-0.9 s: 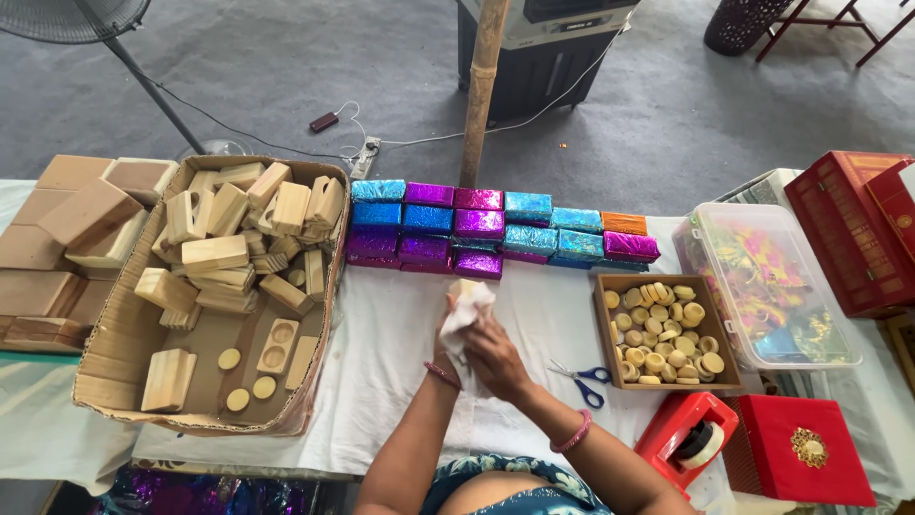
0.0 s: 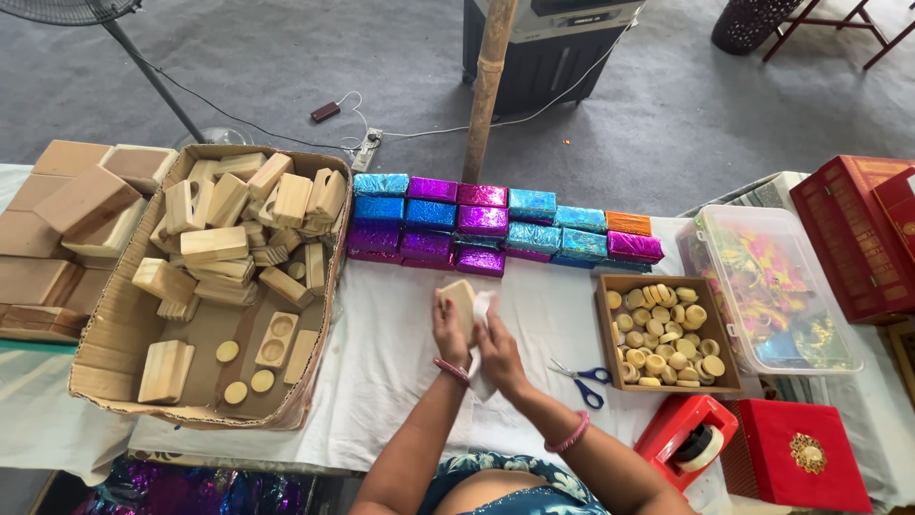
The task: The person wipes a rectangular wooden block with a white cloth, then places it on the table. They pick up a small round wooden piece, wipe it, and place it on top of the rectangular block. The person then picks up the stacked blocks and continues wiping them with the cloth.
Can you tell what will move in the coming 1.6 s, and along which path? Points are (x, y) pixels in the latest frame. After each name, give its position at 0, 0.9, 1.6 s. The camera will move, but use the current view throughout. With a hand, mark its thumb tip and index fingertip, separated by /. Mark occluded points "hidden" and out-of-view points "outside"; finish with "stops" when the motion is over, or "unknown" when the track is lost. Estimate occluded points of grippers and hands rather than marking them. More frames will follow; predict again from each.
rectangular wooden block: (457, 308) (477, 307) (494, 335)
white wiping cloth: (483, 326) (491, 324) (516, 298)
left hand: (449, 300)/(442, 287) (479, 309)/(461, 286) (489, 311)/(487, 294)
right hand: (480, 323)/(481, 304) (499, 310)/(492, 299) (507, 299)/(518, 278)

